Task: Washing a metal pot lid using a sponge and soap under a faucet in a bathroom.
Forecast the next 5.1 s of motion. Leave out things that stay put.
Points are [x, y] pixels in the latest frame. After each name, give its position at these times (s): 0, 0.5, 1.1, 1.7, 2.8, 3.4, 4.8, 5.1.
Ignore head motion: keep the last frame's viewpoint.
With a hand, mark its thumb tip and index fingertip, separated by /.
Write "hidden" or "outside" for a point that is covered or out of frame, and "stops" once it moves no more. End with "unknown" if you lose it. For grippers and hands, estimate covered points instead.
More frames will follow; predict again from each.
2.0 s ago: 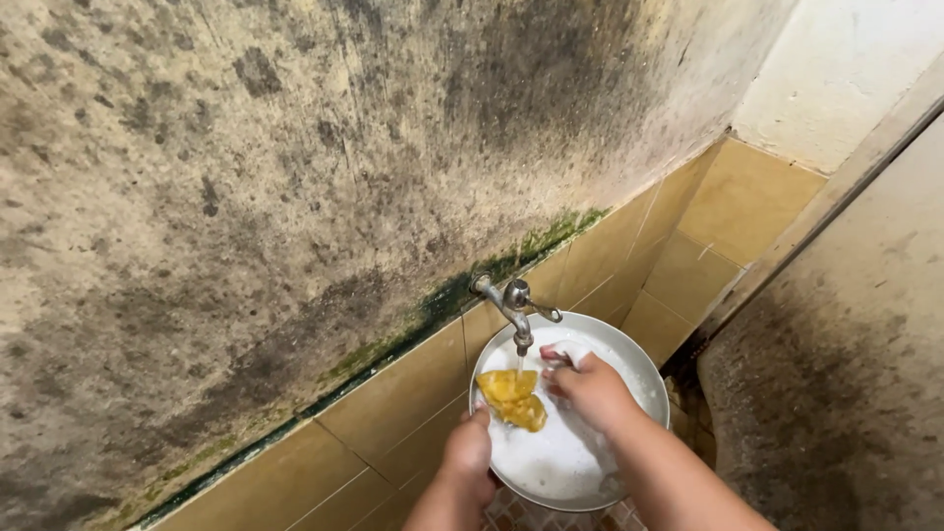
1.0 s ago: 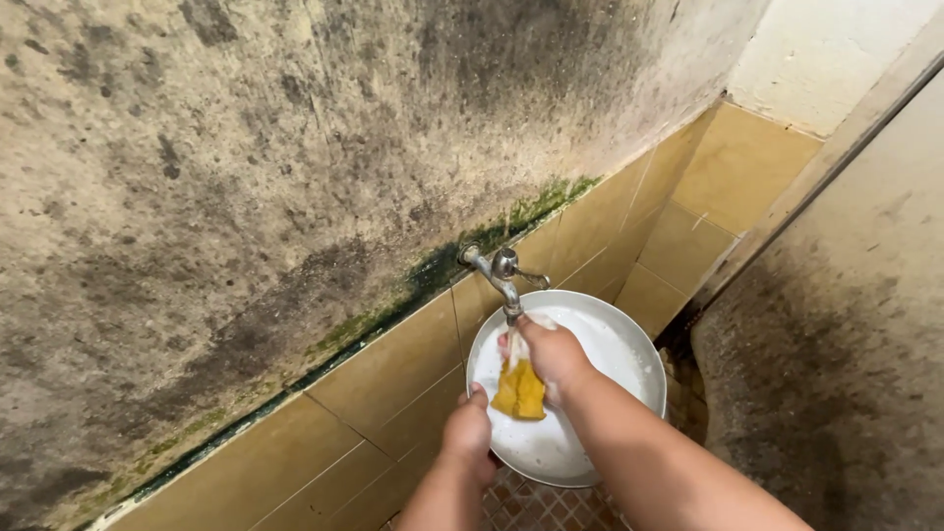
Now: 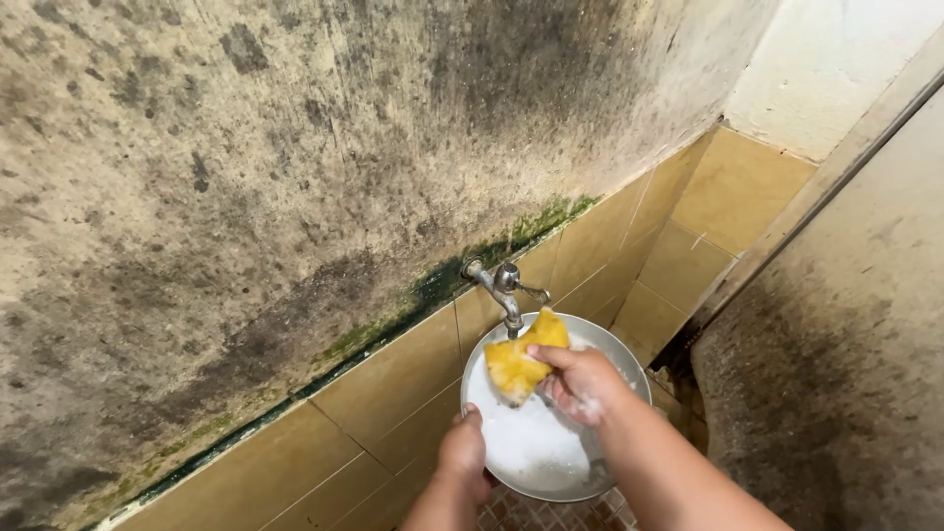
round metal pot lid: [556, 407] [559, 410] [561, 412] [564, 420] [537, 435] [525, 412] [508, 438] [495, 454]
yellow sponge: [524, 358] [532, 351] [516, 372] [522, 389] [560, 405] [585, 402] [504, 386] [516, 419]
left hand: [472, 406]/[484, 407] [475, 410]/[489, 407] [474, 412]/[487, 410] [482, 417]/[498, 415] [490, 452]/[507, 456] [493, 397]/[491, 362] [480, 458]/[480, 411] [453, 453]/[442, 407]
right hand: [535, 349]/[529, 344] [531, 348]/[510, 342] [507, 361]/[490, 381] [518, 373]/[517, 343] [546, 388]/[543, 399] [575, 381]/[562, 390] [497, 380]/[516, 356] [504, 408]/[504, 395]

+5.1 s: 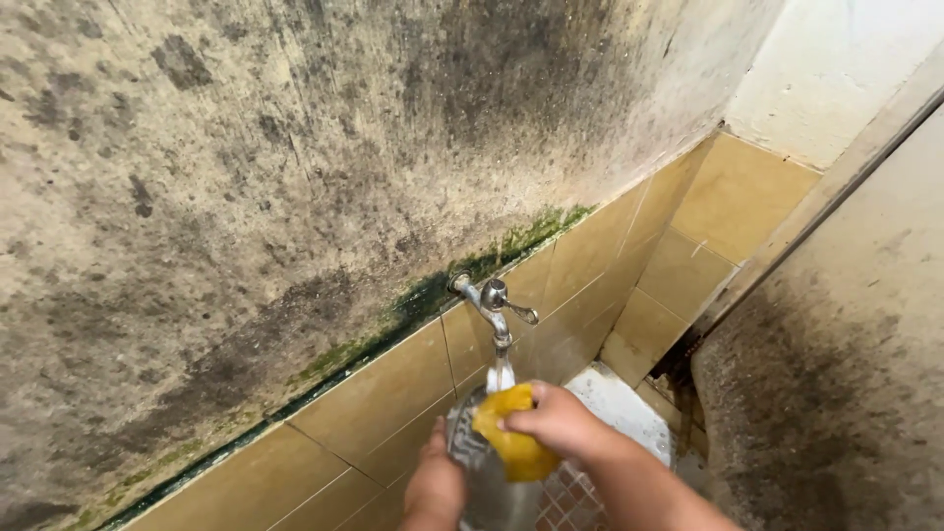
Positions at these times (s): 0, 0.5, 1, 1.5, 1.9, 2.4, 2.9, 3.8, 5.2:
round metal pot lid: [494, 465] [522, 444] [524, 439] [526, 443] [539, 440] [533, 434] stops
yellow sponge: [515, 432] [503, 388] [524, 376] [511, 369] [503, 382] [505, 373] [523, 373] [511, 378] [505, 393]
gray steel wool scrubber: [469, 438] [510, 425] [510, 421] [513, 426] hidden hidden hidden [488, 397] [486, 400]
left hand: [451, 465]/[439, 417] [453, 443]/[447, 432] [454, 446]/[452, 432] [455, 446]/[450, 430] [464, 447]/[459, 432] [460, 433]/[456, 418] [456, 432]/[451, 417] stops
right hand: [503, 421]/[502, 406] [498, 379]/[501, 354] [528, 367]/[526, 348] [543, 341]/[509, 342] [534, 350]/[503, 353] [524, 344]/[490, 339] [510, 357]/[502, 360] [513, 341]/[494, 366] [518, 334]/[488, 367]

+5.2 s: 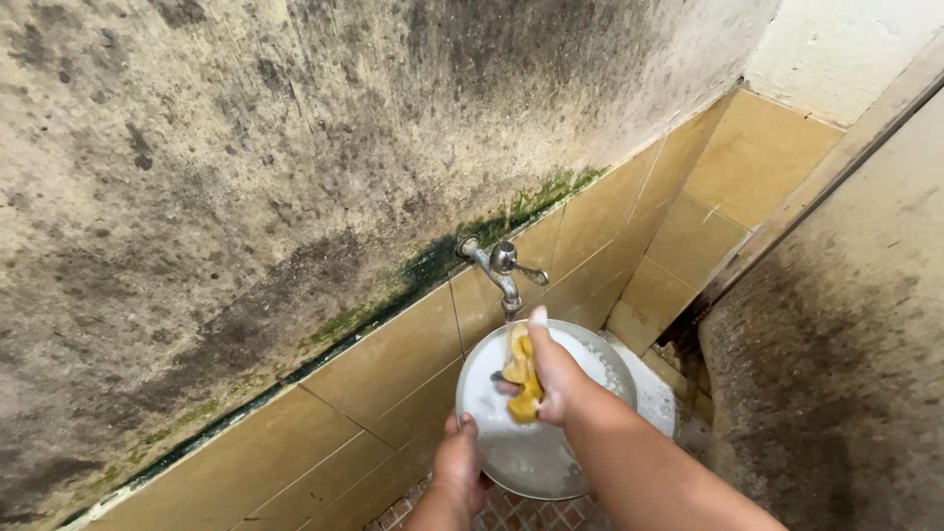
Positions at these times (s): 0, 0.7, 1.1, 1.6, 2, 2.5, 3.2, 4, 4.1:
round metal pot lid: [546, 410] [554, 419] [552, 416] [547, 410] [522, 420] [525, 354] [529, 402] [538, 438] [538, 436]
yellow sponge: [522, 375] [526, 392] [522, 367] [619, 393] hidden hidden [593, 385] [520, 369] [522, 362]
gray steel wool scrubber: [501, 382] [507, 383] [506, 379] [523, 384] [565, 391] [609, 391] [571, 341] [500, 397] [504, 403]
left hand: [467, 416]/[470, 402] [474, 422]/[475, 408] [474, 415]/[475, 402] [471, 412]/[471, 402] [487, 419]/[452, 373] [511, 397]/[529, 346] [455, 416]/[448, 392] [465, 437]/[462, 418] [464, 438]/[459, 420]
right hand: [537, 317]/[506, 349] [508, 319]/[510, 354] [511, 323]/[507, 324] [557, 410]/[557, 404] [576, 414]/[588, 410] [620, 414]/[630, 410] [585, 368]/[593, 361] [524, 346]/[503, 342] [536, 340]/[502, 332]

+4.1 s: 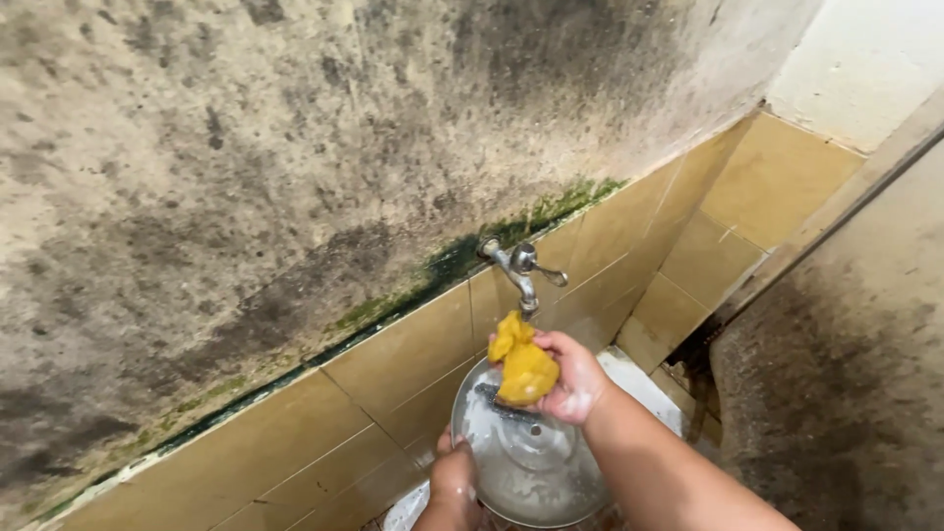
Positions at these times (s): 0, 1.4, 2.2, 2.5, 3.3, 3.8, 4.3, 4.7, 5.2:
round metal pot lid: [535, 438] [516, 438] [538, 437] [539, 435] [544, 437] [553, 431] [543, 429] [548, 424] [548, 420]
yellow sponge: [522, 361] [461, 386] [528, 384] [501, 390] [513, 376] [541, 349] [539, 337] [552, 331] [527, 364]
gray steel wool scrubber: [503, 404] [499, 412] [494, 392] [482, 384] [530, 416] [510, 391] [500, 388] stops
left hand: [462, 437]/[458, 419] [439, 439]/[438, 418] [460, 432]/[462, 413] [457, 430]/[459, 412] [463, 427]/[468, 410] [472, 422]/[474, 402] [460, 422]/[464, 404] [464, 419]/[466, 401] [465, 413]/[467, 393]
right hand: [537, 340]/[503, 331] [463, 355]/[441, 360] [531, 341]/[502, 348] [504, 349]/[489, 337] [530, 368]/[513, 348] [547, 332]/[519, 328] [507, 341]/[507, 340] [525, 330]/[518, 342] [521, 344]/[530, 310]

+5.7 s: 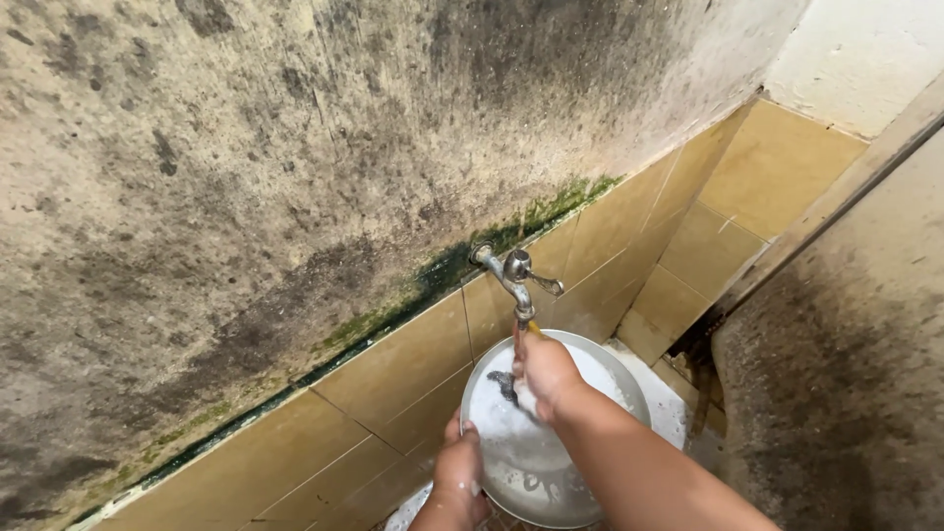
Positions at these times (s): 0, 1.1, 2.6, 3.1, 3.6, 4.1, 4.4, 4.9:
round metal pot lid: [555, 429] [543, 430] [518, 420] [487, 370] [522, 421] [539, 431] stops
yellow sponge: [534, 336] [516, 373] [520, 393] [583, 390] [528, 380] [502, 351] [497, 349] [479, 377]
gray steel wool scrubber: [504, 386] [491, 389] [497, 382] [558, 375] [495, 394] [512, 397] [523, 399] [526, 398]
left hand: [470, 424]/[471, 404] [458, 428]/[460, 410] [466, 401]/[451, 361] [456, 400]/[472, 346] [451, 436]/[440, 408] [463, 436]/[454, 409] [467, 437]/[458, 409] [469, 436]/[461, 406]
right hand: [523, 333]/[517, 347] [521, 329]/[502, 333] [520, 397]/[523, 378] [572, 393]/[585, 379] [530, 326]/[515, 353] [522, 351]/[494, 324] [520, 369]/[507, 338] [482, 340]/[475, 348]

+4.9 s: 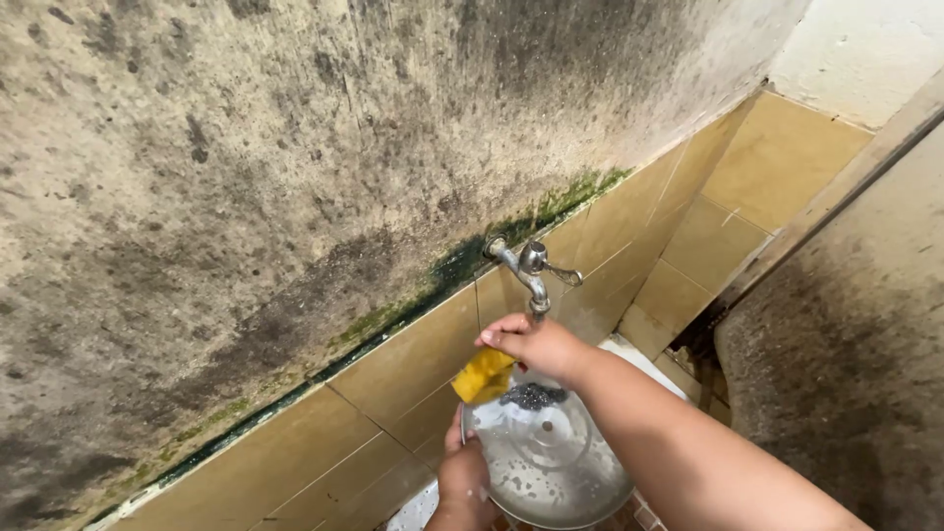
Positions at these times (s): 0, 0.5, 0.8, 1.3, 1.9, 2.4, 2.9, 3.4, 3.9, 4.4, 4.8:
yellow sponge: [485, 375] [517, 375] [500, 363] [505, 375] [504, 404] [511, 363] [517, 368] [523, 374] [523, 370] [517, 376] [522, 360]
gray steel wool scrubber: [533, 395] [556, 397] [532, 399] hidden hidden [530, 404] [521, 401] [511, 398] stops
right hand: [488, 337]/[482, 345] [516, 318]/[512, 322] [537, 299]/[489, 326] [516, 341]/[508, 323] [512, 330]/[507, 350] [529, 345]/[508, 333] [532, 333]/[507, 335] [529, 339]/[520, 356] [520, 352]/[512, 332] [525, 320]/[522, 350] [533, 309]/[517, 331]

